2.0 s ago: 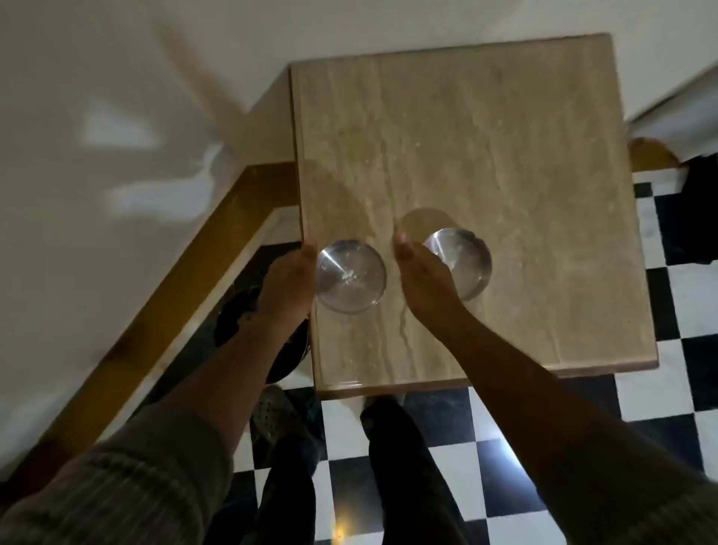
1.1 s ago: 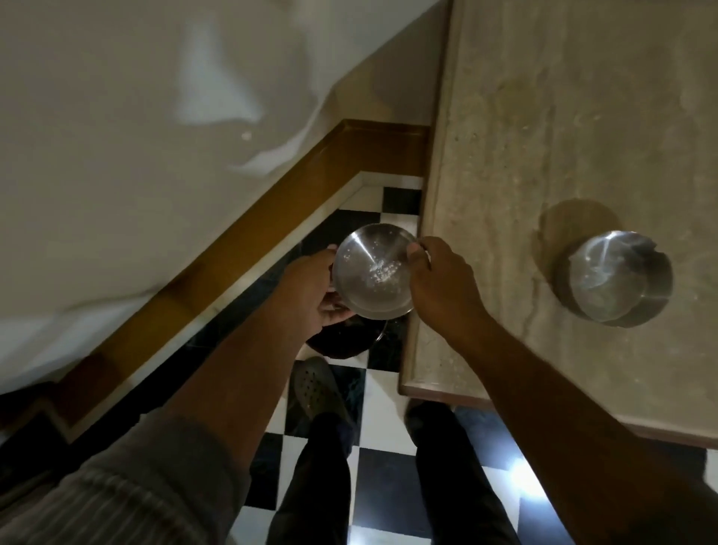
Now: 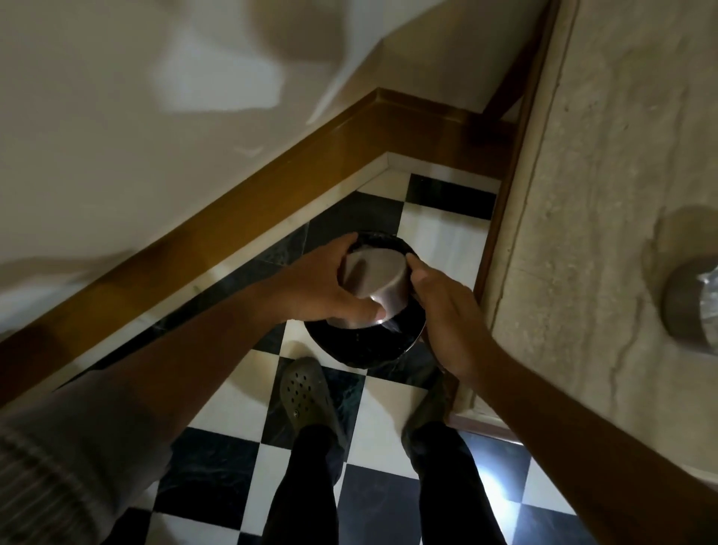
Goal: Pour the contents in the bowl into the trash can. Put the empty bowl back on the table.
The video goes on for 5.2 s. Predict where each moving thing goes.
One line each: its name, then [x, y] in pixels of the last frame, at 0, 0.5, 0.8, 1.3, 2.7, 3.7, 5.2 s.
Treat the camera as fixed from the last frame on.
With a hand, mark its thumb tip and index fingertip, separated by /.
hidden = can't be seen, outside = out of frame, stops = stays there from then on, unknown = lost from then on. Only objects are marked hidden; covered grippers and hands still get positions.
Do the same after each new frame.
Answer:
round steel bowl: [371, 285] [379, 283] [378, 286] [376, 290] [367, 282] [373, 295] [536, 262]
left hand: [380, 314]/[362, 237] [378, 337]/[375, 235] [375, 337]/[377, 241] [370, 340]/[377, 244] [365, 333]/[358, 240] [373, 347]/[365, 244] [479, 235]/[493, 218]
right hand: [414, 272]/[394, 261] [374, 356]/[404, 262] [371, 387]/[387, 285] [377, 421]/[378, 293] [376, 398]/[375, 276] [384, 416]/[379, 296] [605, 271]/[571, 289]

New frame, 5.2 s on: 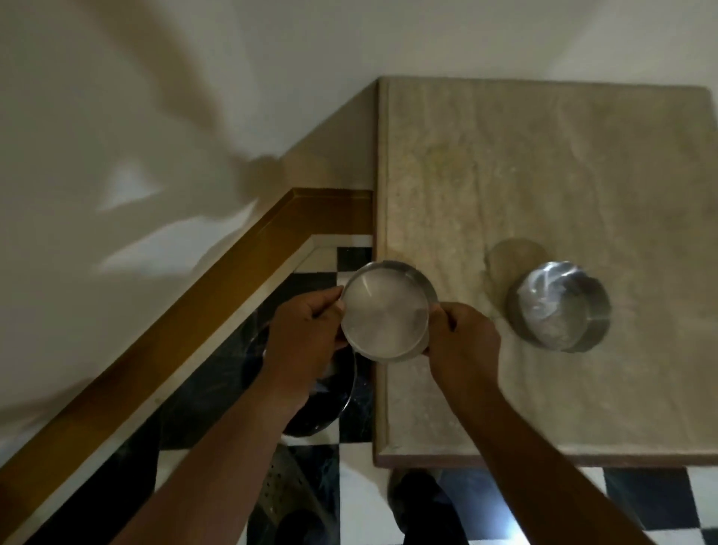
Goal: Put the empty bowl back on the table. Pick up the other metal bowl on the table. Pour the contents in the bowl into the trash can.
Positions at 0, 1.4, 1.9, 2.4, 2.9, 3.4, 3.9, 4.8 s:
round steel bowl: [388, 311] [449, 296] stops
round steel bowl: [562, 307] [562, 307] [552, 309] [503, 259] [300, 339] [283, 349] [305, 347] [296, 354]
left hand: [340, 302]/[350, 286] [553, 261]/[536, 242] [564, 275]/[566, 292] [492, 203]/[506, 212] [262, 311]/[264, 333] [253, 318]/[282, 354] [309, 397]/[285, 301] [289, 402]/[278, 321]
right hand: [440, 305]/[424, 323] [598, 361]/[588, 380] [621, 310]/[595, 321] [585, 242]/[557, 277] [323, 290]/[327, 327] [309, 314]/[293, 336] [317, 321]/[315, 309] [272, 449]/[286, 356]

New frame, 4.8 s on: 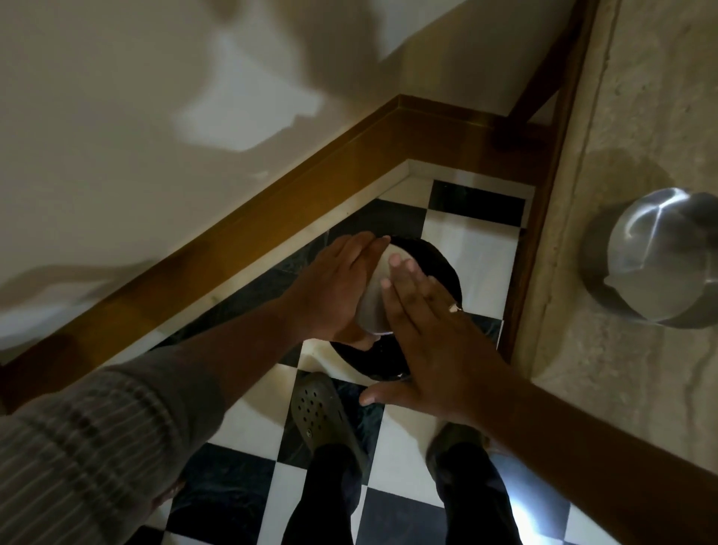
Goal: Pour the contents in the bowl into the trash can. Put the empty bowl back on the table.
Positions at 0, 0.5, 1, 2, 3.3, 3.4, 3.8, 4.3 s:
round steel bowl: [385, 289] [397, 304] [398, 306] [398, 296] [401, 298] [396, 306] [397, 286] [466, 338]
left hand: [377, 341]/[379, 243] [393, 355]/[389, 253] [398, 362]/[385, 257] [397, 351]/[395, 248] [400, 355]/[392, 244] [393, 362]/[392, 249] [367, 239]/[365, 254] [397, 311]/[424, 299]
right hand: [365, 393]/[390, 287] [372, 422]/[396, 299] [372, 414]/[400, 292] [373, 403]/[407, 283] [398, 379]/[401, 288] [410, 380]/[395, 304] [430, 292]/[426, 282] [524, 347]/[502, 360]

